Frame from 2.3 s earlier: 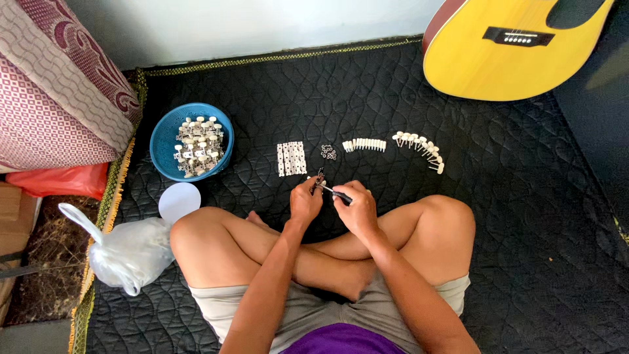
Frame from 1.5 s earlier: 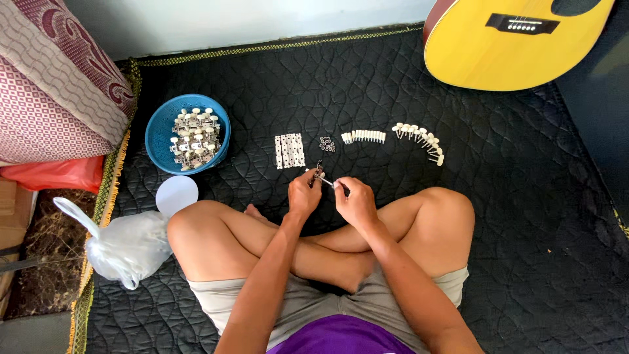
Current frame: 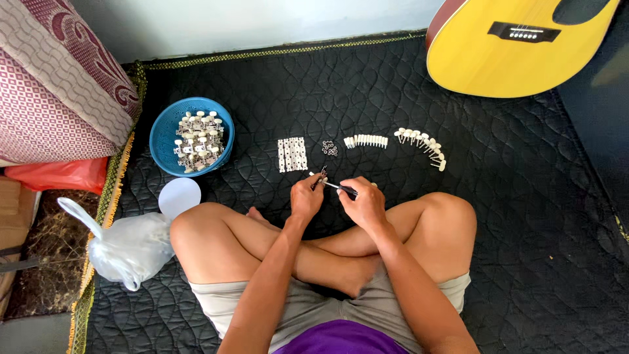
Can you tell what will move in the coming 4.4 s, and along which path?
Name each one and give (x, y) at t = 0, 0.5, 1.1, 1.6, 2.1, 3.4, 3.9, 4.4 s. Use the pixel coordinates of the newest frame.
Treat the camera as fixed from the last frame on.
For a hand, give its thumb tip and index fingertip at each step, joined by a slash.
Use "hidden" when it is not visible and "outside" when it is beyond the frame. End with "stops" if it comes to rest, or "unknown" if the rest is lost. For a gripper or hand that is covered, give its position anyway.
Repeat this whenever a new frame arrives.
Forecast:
black-handled screwdriver: (340, 188) (354, 177) (344, 202) hidden hidden (348, 203) stops
metal guitar tuner plate assembly: (319, 179) (317, 174) (323, 181) (332, 191) (333, 193) (324, 182) stops
white tuner roller post: hidden hidden hidden hidden hidden (347, 176) (394, 130) (376, 140)
tuning key with white knob: hidden (324, 178) (331, 182) (341, 194) (341, 196) (332, 180) stops
left hand: (323, 183)/(324, 175) (326, 177)/(323, 170) (328, 181)/(328, 174) (341, 193)/(341, 187) (341, 193)/(344, 188) (331, 179)/(334, 179) stops
right hand: (339, 192)/(341, 186) (353, 180)/(355, 176) (344, 203)/(343, 200) (341, 181)/(332, 182) (336, 187)/(335, 192) (349, 173)/(347, 167) (388, 138)/(394, 126) (374, 145)/(373, 137)

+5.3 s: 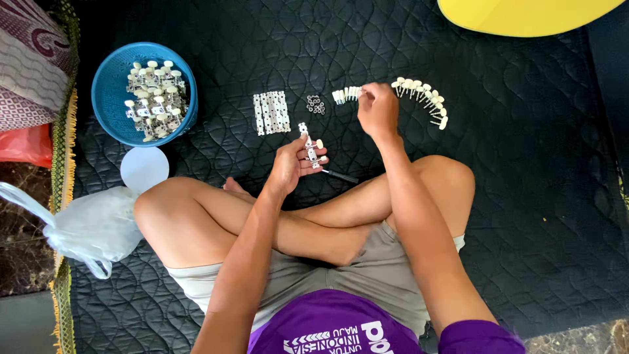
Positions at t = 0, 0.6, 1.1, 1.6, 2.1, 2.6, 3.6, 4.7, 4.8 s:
metal guitar tuner plate assembly: (309, 146) (311, 145) (299, 141) (288, 139) (266, 133) (291, 146) stops
tuning key with white knob: (318, 144) (319, 144) (304, 137) (293, 131) (295, 136) (298, 140) (309, 144) (305, 142) (305, 143)
left hand: (306, 134)/(319, 144) (310, 135)/(320, 144) (297, 128)/(309, 138) (288, 130)/(292, 131) (268, 131)/(274, 129) (299, 137)/(299, 140) (319, 149)/(309, 145) (314, 147)/(308, 141) (314, 147)/(308, 142)
right hand: (358, 97)/(361, 91) (327, 121)/(319, 145) (325, 126)/(314, 142) (321, 149)/(313, 140) (333, 138)/(331, 128) (324, 156)/(320, 153) (318, 153)/(315, 146) (320, 170)/(327, 175) (322, 177)/(327, 178)

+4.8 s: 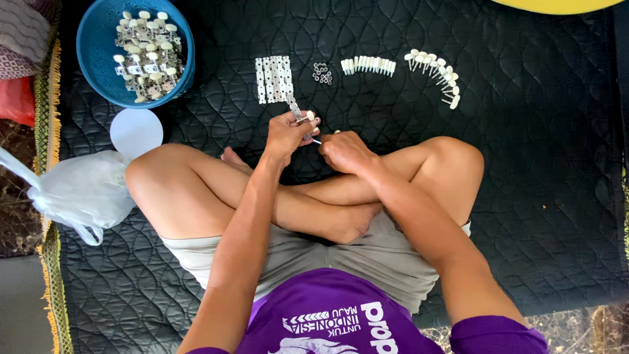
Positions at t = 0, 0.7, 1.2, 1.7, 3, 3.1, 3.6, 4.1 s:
metal guitar tuner plate assembly: (299, 118) (304, 118) (307, 118) (304, 113) (308, 111) (311, 114) (320, 122) (306, 114)
tuning key with white knob: (309, 116) (314, 121) (317, 122) (314, 111) (316, 111) (318, 110) (336, 103) (464, 78)
left hand: (318, 121)/(312, 115) (321, 127)/(316, 119) (321, 128)/(320, 119) (314, 119)/(314, 109) (315, 118)/(311, 105) (317, 120)/(313, 108) (320, 130)/(326, 122) (309, 121)/(309, 111)
right hand: (324, 154)/(330, 155) (324, 128)/(322, 123) (324, 128)/(322, 122) (326, 85)/(323, 81) (315, 108)/(311, 107) (317, 109)/(313, 107) (340, 102)/(336, 102) (472, 75)/(478, 69)

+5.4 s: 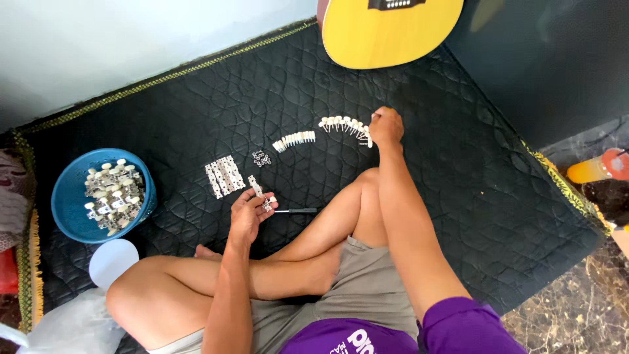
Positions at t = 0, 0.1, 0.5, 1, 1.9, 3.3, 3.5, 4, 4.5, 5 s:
black-handled screwdriver: (295, 210) (295, 210) (295, 210) (295, 210) (295, 210) (275, 202) (276, 204) stops
metal guitar tuner plate assembly: (260, 193) (262, 191) (268, 190) (264, 189) (251, 184) (250, 183) (255, 184) (262, 187) stops
tuning key with white knob: (374, 117) (372, 114) (364, 133) stops
right hand: (375, 119)/(371, 117) (372, 116)/(371, 116) (280, 208)/(274, 196) (277, 198)/(273, 195) (281, 190)/(277, 183) (279, 209)/(273, 199) (276, 208)/(271, 204) (281, 205)/(275, 208) (283, 203)/(278, 198) (282, 205)/(278, 199)

